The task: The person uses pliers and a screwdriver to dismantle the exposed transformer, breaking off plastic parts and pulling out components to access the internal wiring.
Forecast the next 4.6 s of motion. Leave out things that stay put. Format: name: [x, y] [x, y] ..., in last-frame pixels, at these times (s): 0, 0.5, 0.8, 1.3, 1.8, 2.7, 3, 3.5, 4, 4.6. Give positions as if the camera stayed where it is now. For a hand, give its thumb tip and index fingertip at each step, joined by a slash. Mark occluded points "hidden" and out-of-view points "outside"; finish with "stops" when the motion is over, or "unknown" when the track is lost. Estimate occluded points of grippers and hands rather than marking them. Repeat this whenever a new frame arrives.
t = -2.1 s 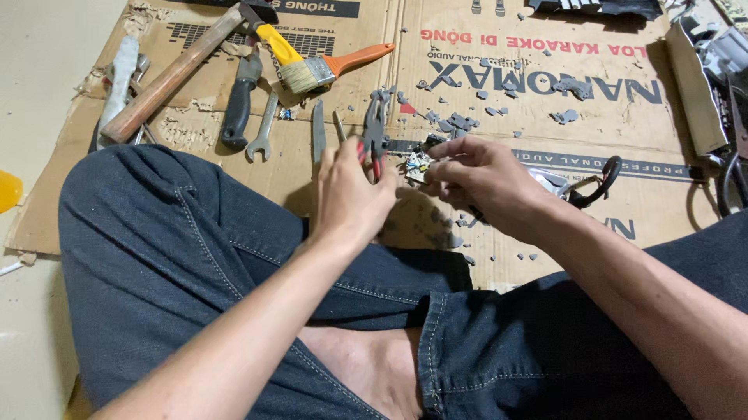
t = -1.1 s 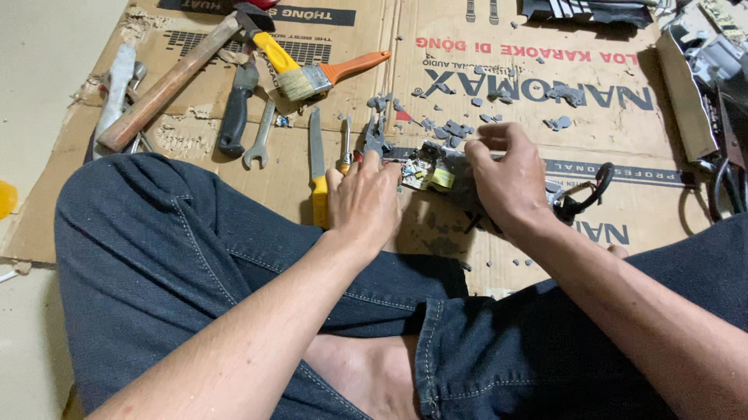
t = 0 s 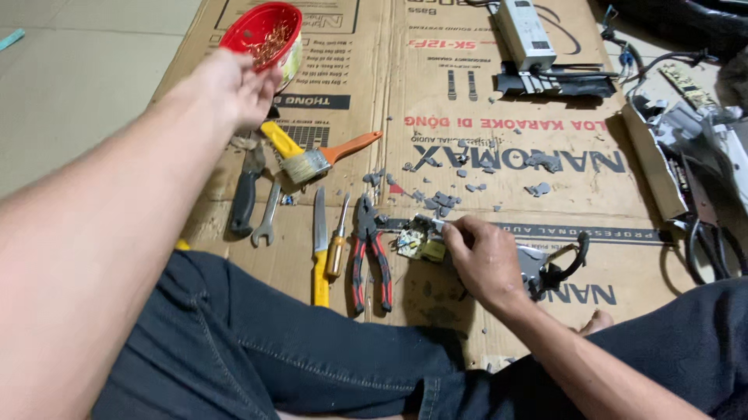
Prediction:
red tub of copper wire: [264, 41] [251, 23] [257, 23] [298, 81] [278, 135] stops
yellow-handled knife: [320, 251] [320, 251] [320, 251] [320, 251] [320, 251] [320, 251] [315, 216] [320, 224] [307, 239] [306, 244]
small amber-handled screwdriver: [338, 239] [338, 239] [338, 239] [338, 239] [338, 239] [338, 239] [329, 208] [335, 232] [311, 221] [297, 235]
opened transformer unit with circuit board: [485, 254] [483, 255] [484, 249] [478, 259] [473, 266] [474, 249] [473, 254] [477, 249] [487, 245] [484, 246]
left hand: [252, 68]/[265, 64] [255, 90]/[244, 69] [253, 94]/[254, 85] [310, 155]/[300, 142] [371, 265]/[351, 247] [375, 264]/[353, 241] [340, 263]/[329, 219] [342, 249]/[325, 238] [315, 235]/[296, 225] [225, 228]/[210, 225]
right hand: [447, 227]/[445, 238] [450, 235]/[454, 245] [451, 236]/[455, 242] [447, 250]/[452, 250] [433, 285]/[450, 242] [424, 266]/[441, 217] [421, 262]/[429, 214] [436, 226]/[438, 220] [446, 221]/[450, 211] [447, 221]/[449, 213]

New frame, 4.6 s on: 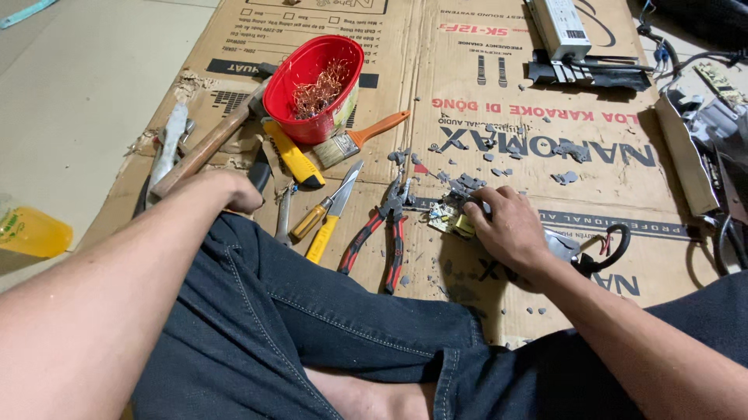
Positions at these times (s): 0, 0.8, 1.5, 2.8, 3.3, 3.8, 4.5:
yellow and red screwdriver: hidden [268, 223] [411, 236] [416, 245] [415, 245] [421, 239] [422, 240]
left hand: [249, 199]/[233, 197] [281, 208]/[247, 200] [420, 251]/[397, 251] [417, 253]/[402, 249] [418, 254]/[402, 251] [430, 244]/[420, 254] [425, 242]/[419, 241]
right hand: [470, 204]/[472, 197] [452, 222]/[471, 194] [471, 195]/[461, 187] stops

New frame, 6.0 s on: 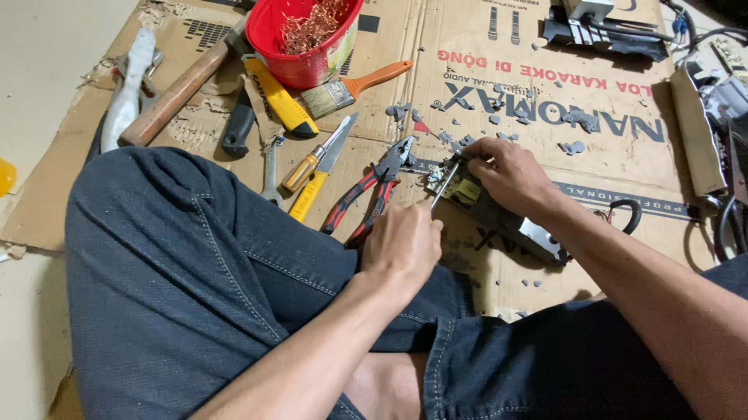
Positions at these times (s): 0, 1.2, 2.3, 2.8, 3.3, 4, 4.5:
left hand: [443, 229]/[431, 223] [417, 243]/[402, 229] [416, 221]/[400, 220] [417, 218]/[403, 223] [438, 200]/[444, 221] [430, 232]/[417, 224] [426, 220]/[408, 219]

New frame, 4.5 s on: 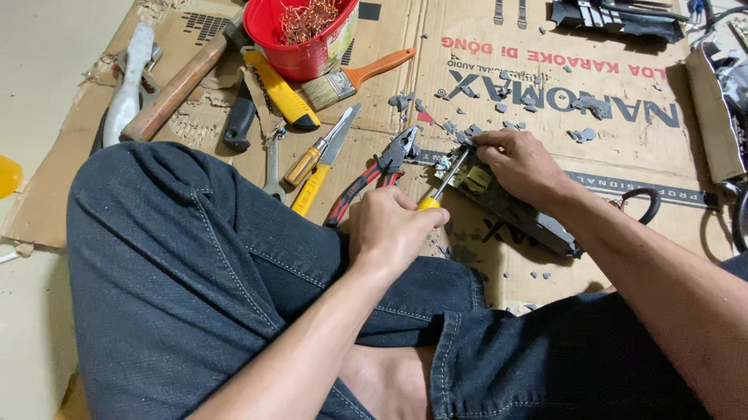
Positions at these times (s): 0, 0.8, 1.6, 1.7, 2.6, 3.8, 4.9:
left hand: [430, 211]/[413, 211] [420, 218]/[401, 211] [427, 223]/[409, 214] [427, 217]/[410, 220] [432, 202]/[428, 218] [436, 215]/[417, 214] [435, 215]/[420, 221]

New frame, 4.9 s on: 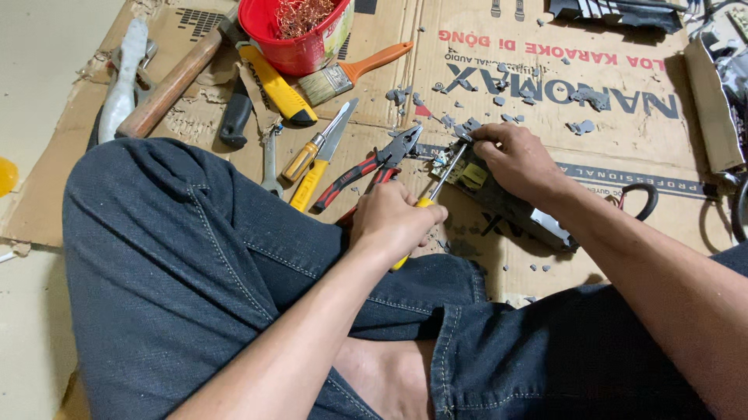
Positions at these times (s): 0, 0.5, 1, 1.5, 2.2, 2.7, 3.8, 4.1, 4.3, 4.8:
yellow and red screwdriver: [425, 204] [424, 206] [430, 210] [431, 206] [443, 222] [429, 209] [429, 208] [434, 213] [415, 199] [429, 203]
left hand: [435, 211]/[420, 217] [430, 214]/[408, 199] [436, 231]/[427, 214] [436, 202]/[431, 224] [459, 248]/[435, 211] [440, 206]/[426, 203] [444, 220]/[420, 205] [439, 202]/[443, 227] [427, 208]/[419, 209] [439, 203]/[435, 229]

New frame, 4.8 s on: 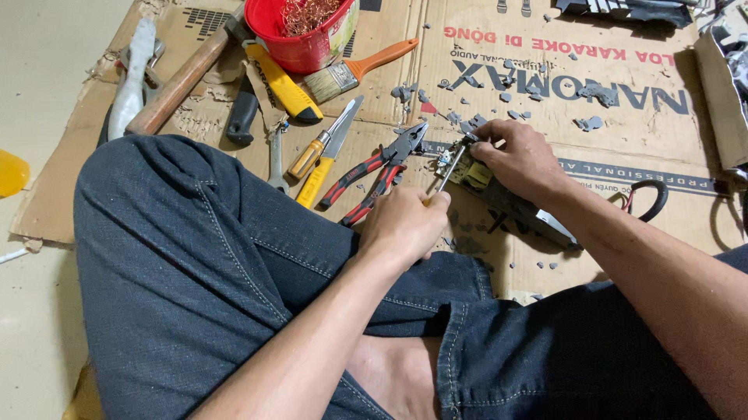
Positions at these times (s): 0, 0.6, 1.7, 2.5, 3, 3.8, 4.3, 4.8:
left hand: [443, 200]/[439, 226] [445, 200]/[438, 225] [441, 198]/[435, 220] [442, 199]/[437, 234] [439, 198]/[436, 221] [442, 181]/[446, 205] [443, 193]/[446, 208] [455, 211]/[445, 210]

